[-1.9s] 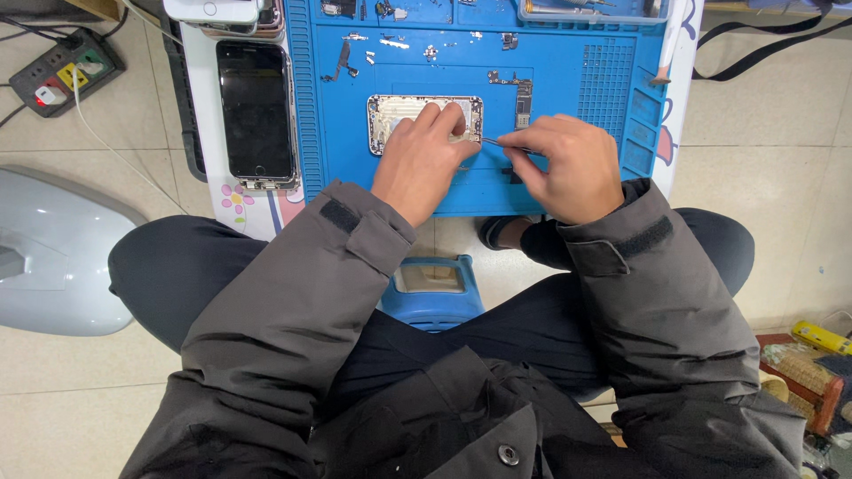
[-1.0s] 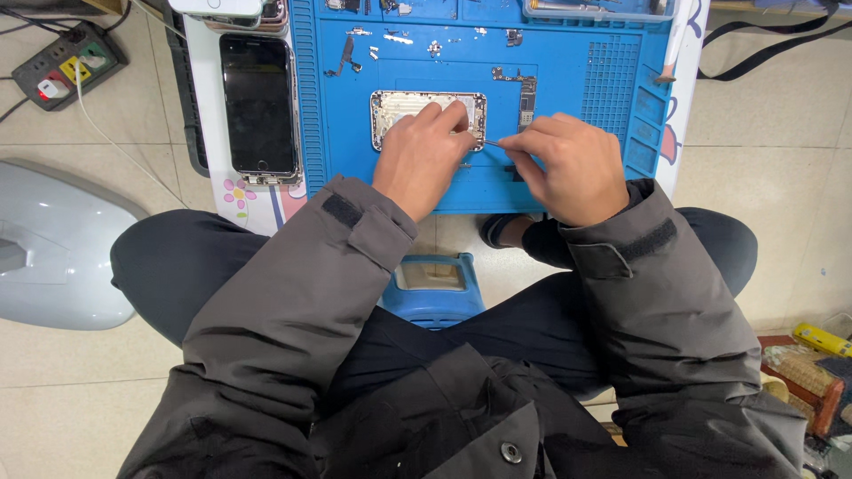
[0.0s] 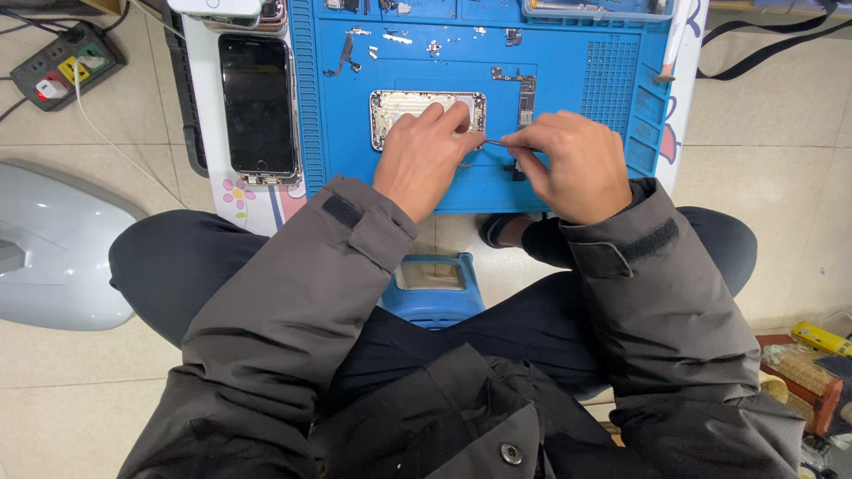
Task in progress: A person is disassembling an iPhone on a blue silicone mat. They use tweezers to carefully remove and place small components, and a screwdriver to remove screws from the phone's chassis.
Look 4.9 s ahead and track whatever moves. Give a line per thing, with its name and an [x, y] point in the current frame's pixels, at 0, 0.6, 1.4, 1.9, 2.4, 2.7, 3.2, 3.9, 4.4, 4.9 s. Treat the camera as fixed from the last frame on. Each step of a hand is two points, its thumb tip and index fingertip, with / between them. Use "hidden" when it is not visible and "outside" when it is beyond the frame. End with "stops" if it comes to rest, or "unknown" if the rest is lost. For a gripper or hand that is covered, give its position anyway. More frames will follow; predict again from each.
metal tweezers: [513, 145] [510, 142] [512, 140] [553, 100] [581, 94] stops
small silver metal bracket: [402, 8] [402, 8] [402, 8] [402, 8] [402, 8] [402, 8] [423, 29] [456, 63] [464, 128] [477, 134]
left hand: [464, 142]/[475, 143] [466, 141]/[473, 144] [468, 145]/[470, 150] [464, 148]/[469, 138] [378, 57]/[368, 43] [400, 31]/[392, 20] [409, 4]/outside [454, 63]/[457, 55] [455, 128]/[463, 128] [474, 134]/[478, 130]
right hand: [517, 144]/[511, 146] [516, 146]/[511, 147] [515, 140]/[512, 142] [553, 103]/[550, 87] [586, 106]/[591, 96] [584, 105]/[589, 97] [581, 105]/[590, 95] [582, 106]/[589, 96] [588, 109]/[590, 95] [577, 105]/[587, 93]

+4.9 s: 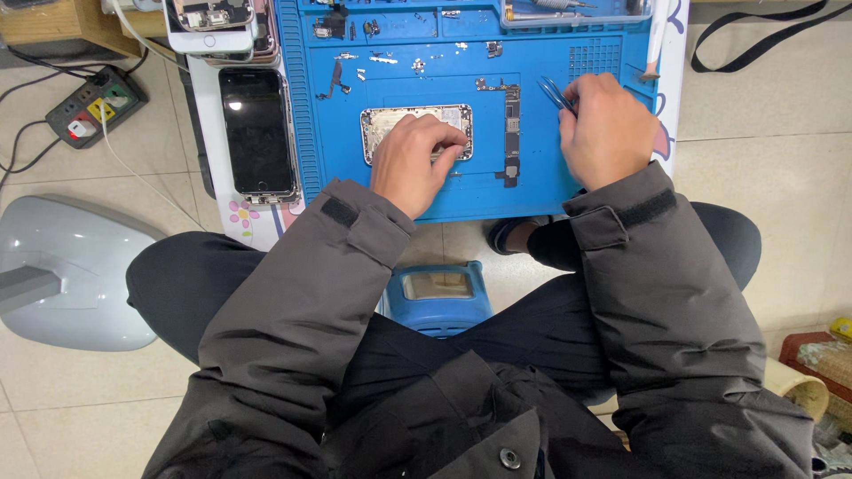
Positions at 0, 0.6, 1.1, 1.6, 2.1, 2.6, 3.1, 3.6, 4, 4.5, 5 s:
metal tweezers: [559, 97] [556, 97] [556, 96] [553, 96] [554, 97] [552, 102] [542, 114] stops
left hand: [461, 145]/[466, 142] [465, 145]/[468, 140] [466, 144]/[458, 145] [454, 144]/[454, 147] [459, 148]/[451, 147] [454, 143]/[459, 143] [449, 155]/[456, 154] [449, 153]/[455, 151] [456, 153]/[462, 152] [457, 154]/[463, 150] [446, 154]/[449, 147]
right hand: [563, 111]/[572, 99] [563, 110]/[571, 98] [563, 111]/[571, 97] [563, 112]/[571, 98] [563, 112]/[571, 98] [553, 104]/[568, 86] [469, 158]/[466, 150] [466, 157]/[463, 145] [463, 156]/[462, 145] [463, 155]/[461, 142] [466, 156]/[463, 149]

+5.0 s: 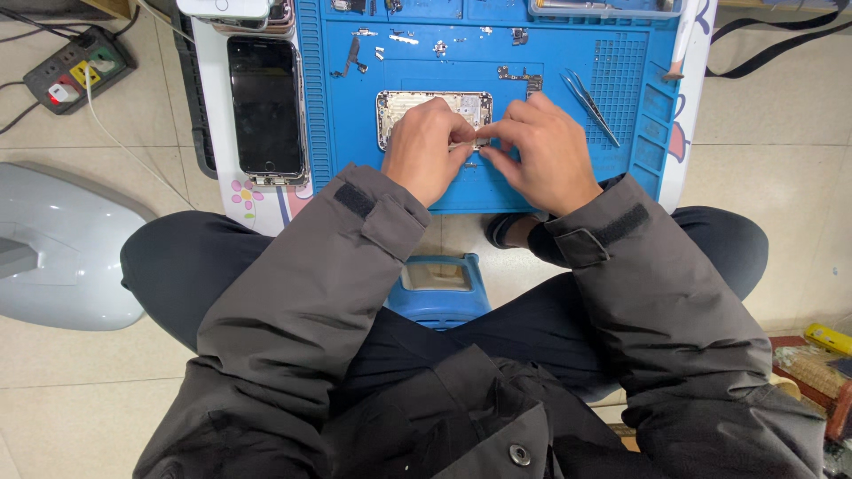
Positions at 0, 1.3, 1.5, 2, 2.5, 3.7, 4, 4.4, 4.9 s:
metal tweezers: [591, 108] [591, 108] [591, 108] [591, 108] [581, 87] [541, 136] [538, 134] [534, 133] [539, 123]
small silver metal bracket: [477, 138] [480, 137] [481, 138] [494, 126] [582, 76] stops
left hand: [464, 143]/[468, 136] [472, 137]/[468, 142] [471, 136]/[468, 143] [489, 124]/[488, 130] [484, 134]/[486, 133] [482, 134]/[480, 135] [476, 135]/[477, 134] [480, 138]/[481, 133] [488, 124]/[487, 121]
right hand: [486, 146]/[484, 139] [491, 138]/[487, 138] [491, 136]/[488, 138] [493, 126]/[496, 126] [582, 76]/[587, 75] [529, 135]/[522, 128] [525, 138]/[521, 131] [527, 132]/[521, 131] [522, 124]/[522, 116]

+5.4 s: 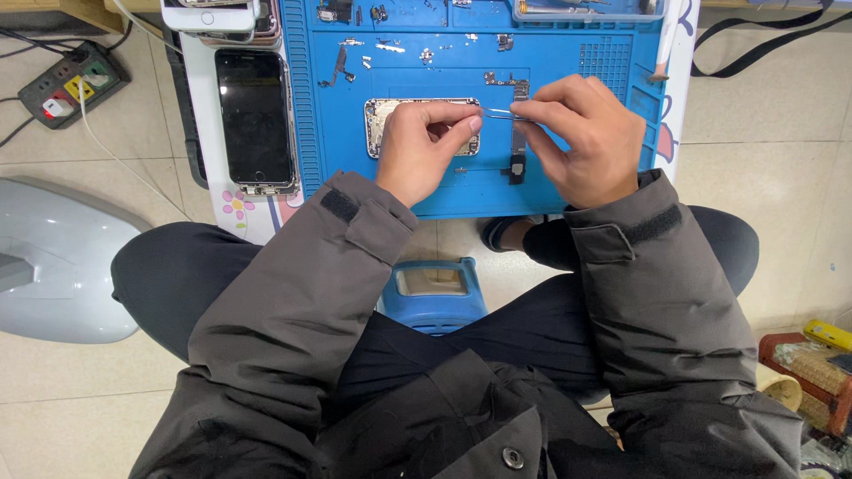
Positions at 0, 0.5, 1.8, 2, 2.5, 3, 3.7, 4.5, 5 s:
metal tweezers: [522, 117] [517, 119] [513, 125] [513, 126] [530, 137] [529, 142] [526, 146] stops
left hand: [478, 121]/[482, 109] [474, 119]/[480, 109] [475, 126]/[479, 124] [475, 128]/[479, 128] [470, 127]/[476, 129] [470, 134]/[474, 136] [465, 148]/[465, 139] [463, 147]/[470, 150] [463, 147]/[471, 154]
right hand: [519, 113]/[515, 105] [515, 115]/[510, 108] [515, 121]/[512, 115] [516, 120]/[514, 116] [520, 124]/[513, 126] [521, 132]/[509, 132] [512, 135]/[502, 134] stops

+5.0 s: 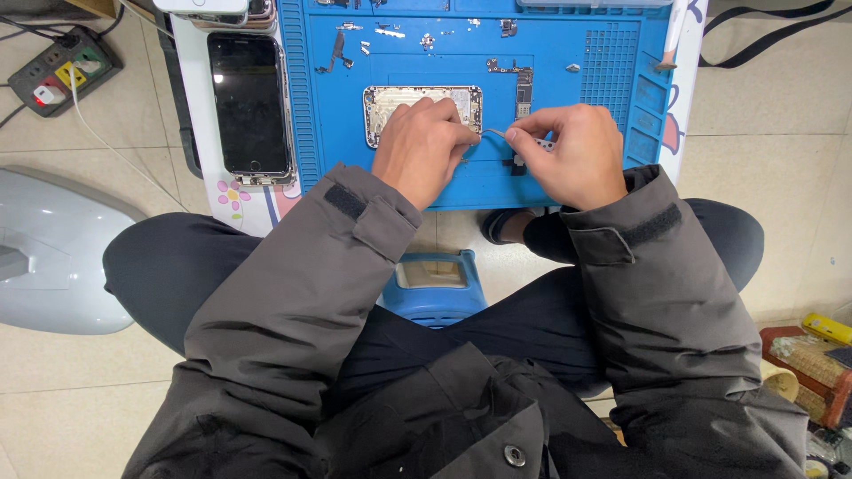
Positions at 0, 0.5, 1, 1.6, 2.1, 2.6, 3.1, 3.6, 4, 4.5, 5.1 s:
metal tweezers: [530, 141] [524, 138] [522, 140] [518, 139] [498, 133] [508, 132] [514, 128] [515, 131] [513, 133] [514, 130] [507, 138]
right hand: [520, 129]/[510, 126] [513, 129]/[502, 130] [509, 135]/[503, 136] [506, 134]/[503, 138] [508, 132]/[503, 136] [502, 131]/[502, 133] [501, 127]/[501, 125] [502, 129]/[500, 130] [501, 129]/[499, 133] [501, 128]/[501, 130] [501, 134]/[501, 141]

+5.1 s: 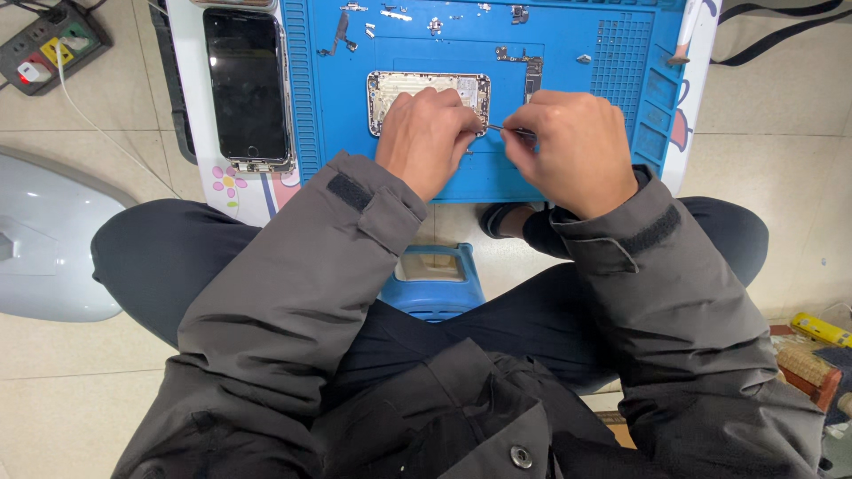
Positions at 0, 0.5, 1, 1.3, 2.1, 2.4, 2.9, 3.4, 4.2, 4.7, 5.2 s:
metal tweezers: [515, 130] [518, 130] [519, 129] [516, 130] [513, 129] [507, 130] [513, 131] [519, 132] [569, 83] [602, 75] [600, 78]
left hand: [476, 132]/[479, 128] [475, 129]/[483, 116] [476, 125]/[485, 120] [474, 124]/[487, 119] [474, 128]/[481, 121] [471, 129]/[480, 125] [474, 129]/[481, 128] [474, 129]/[481, 126] [469, 111]/[470, 102] [365, 20]/[351, 5] outside
right hand: [509, 126]/[509, 133] [509, 129]/[506, 132] [509, 129]/[508, 131] [509, 130]/[509, 133] [510, 127]/[511, 135] [512, 125]/[514, 138] [512, 129]/[510, 135] [512, 132]/[510, 134] [559, 82]/[568, 73] [610, 86]/[617, 86] [601, 91]/[612, 87]

